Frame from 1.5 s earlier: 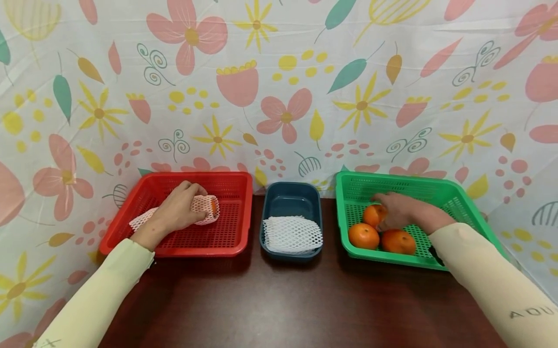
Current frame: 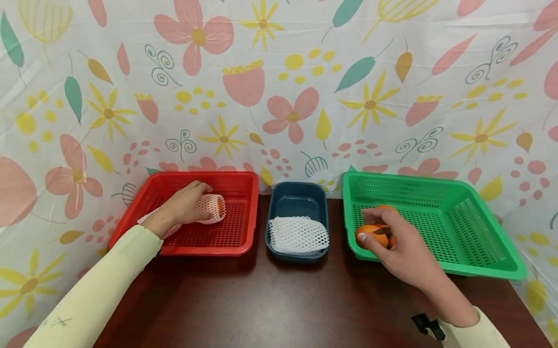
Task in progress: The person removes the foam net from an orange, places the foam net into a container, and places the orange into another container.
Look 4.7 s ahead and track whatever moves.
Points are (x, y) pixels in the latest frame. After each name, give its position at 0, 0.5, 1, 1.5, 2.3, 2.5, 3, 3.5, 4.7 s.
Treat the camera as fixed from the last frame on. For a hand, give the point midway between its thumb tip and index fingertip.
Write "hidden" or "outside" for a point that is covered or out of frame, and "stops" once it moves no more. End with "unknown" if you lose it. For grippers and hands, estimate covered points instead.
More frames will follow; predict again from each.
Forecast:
orange: (212, 208) (213, 207) (212, 208) (212, 208) (217, 207) (219, 207) (221, 201) (226, 202) (255, 230)
white foam net: (210, 208) (212, 207) (212, 208) (212, 208) (216, 207) (218, 207) (219, 201) (224, 202) (252, 230)
left hand: (221, 203) (222, 203) (225, 205) (223, 209) (228, 207) (230, 208) (232, 204) (236, 203) (267, 231)
right hand: (371, 224) (359, 244) (352, 259) (351, 261) (350, 265) (350, 265) (350, 268) (349, 270) (344, 274)

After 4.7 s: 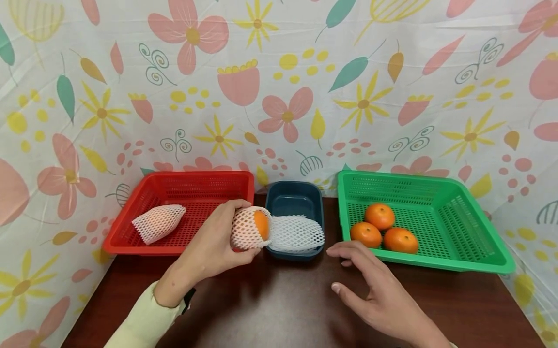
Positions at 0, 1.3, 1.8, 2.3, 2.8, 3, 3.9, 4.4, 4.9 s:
orange: (251, 228) (295, 264) (297, 264) (306, 268) (321, 268) (323, 265) (336, 255) (342, 250) (350, 245)
white foam net: (248, 228) (294, 266) (299, 267) (305, 270) (309, 268) (308, 264) (298, 248) (290, 236) (285, 227)
left hand: (263, 229) (318, 266) (321, 271) (324, 272) (314, 268) (307, 262) (296, 246) (289, 235) (284, 226)
right hand: (339, 270) (325, 268) (320, 272) (315, 279) (328, 271) (327, 268) (339, 256) (344, 252) (354, 248)

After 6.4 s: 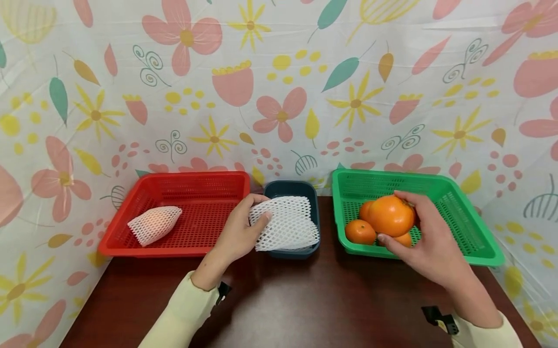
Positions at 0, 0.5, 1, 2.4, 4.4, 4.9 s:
orange: (391, 216) (403, 206) (405, 197) (407, 198) (406, 214) (405, 215)
white foam net: (282, 220) (279, 214) (286, 209) (292, 217) (292, 210) (293, 208)
left hand: (280, 208) (277, 202) (286, 196) (301, 212) (306, 210) (303, 207)
right hand: (397, 217) (406, 205) (410, 194) (408, 193) (406, 205) (404, 210)

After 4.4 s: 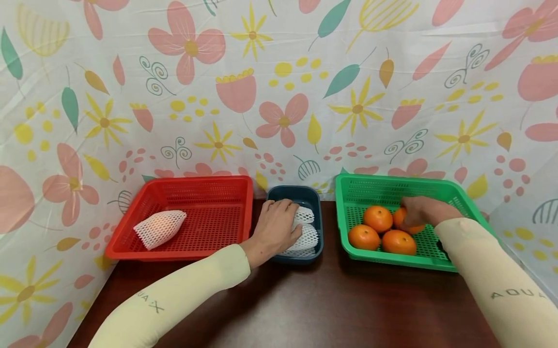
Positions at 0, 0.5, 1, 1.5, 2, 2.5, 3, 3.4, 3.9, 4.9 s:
white foam net: (295, 215) (296, 213) (294, 211) (293, 207) (287, 202) stops
left hand: (308, 215) (306, 212) (300, 208) (294, 204) (282, 196) (265, 190) (247, 195) (227, 194) (207, 198) (185, 213)
right hand: (410, 210) (409, 216) (408, 212) (404, 200) (397, 198) (392, 199) (388, 209) (384, 221) (376, 230) (362, 246)

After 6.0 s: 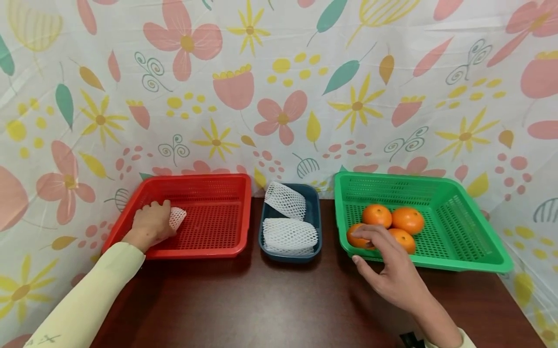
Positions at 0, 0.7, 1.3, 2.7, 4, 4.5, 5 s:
orange: (160, 223) (169, 215) (182, 204) (224, 216) (281, 256) (287, 265) (292, 268)
white foam net: (172, 219) (178, 213) (187, 204) (224, 222) (279, 262) (283, 269) (286, 273)
left hand: (179, 220) (186, 213) (196, 206) (235, 217) (283, 253) (290, 261) (294, 266)
right hand: (361, 248) (361, 250) (361, 252) (357, 253) (335, 272) (329, 278) (323, 275)

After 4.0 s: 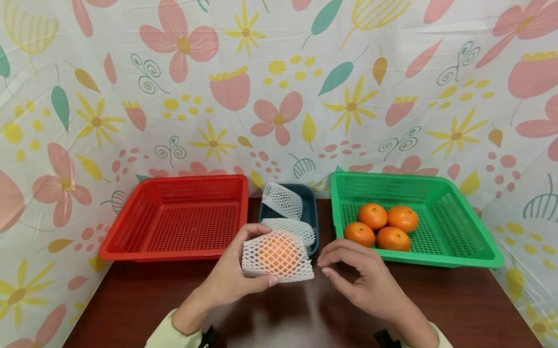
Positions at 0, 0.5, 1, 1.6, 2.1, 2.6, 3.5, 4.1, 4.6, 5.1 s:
orange: (279, 254) (285, 264) (291, 267) (296, 272) (300, 278) (303, 280) (312, 273) (315, 270) (327, 263) (338, 249)
white foam net: (277, 257) (283, 266) (287, 270) (291, 275) (292, 279) (292, 280) (291, 273) (286, 269) (280, 255) (278, 238)
left hand: (280, 252) (288, 260) (292, 264) (296, 268) (298, 273) (298, 272) (286, 264) (282, 263) (277, 248) (276, 232)
right hand: (332, 269) (326, 275) (320, 272) (317, 278) (304, 284) (306, 285) (316, 275) (318, 271) (327, 265) (339, 251)

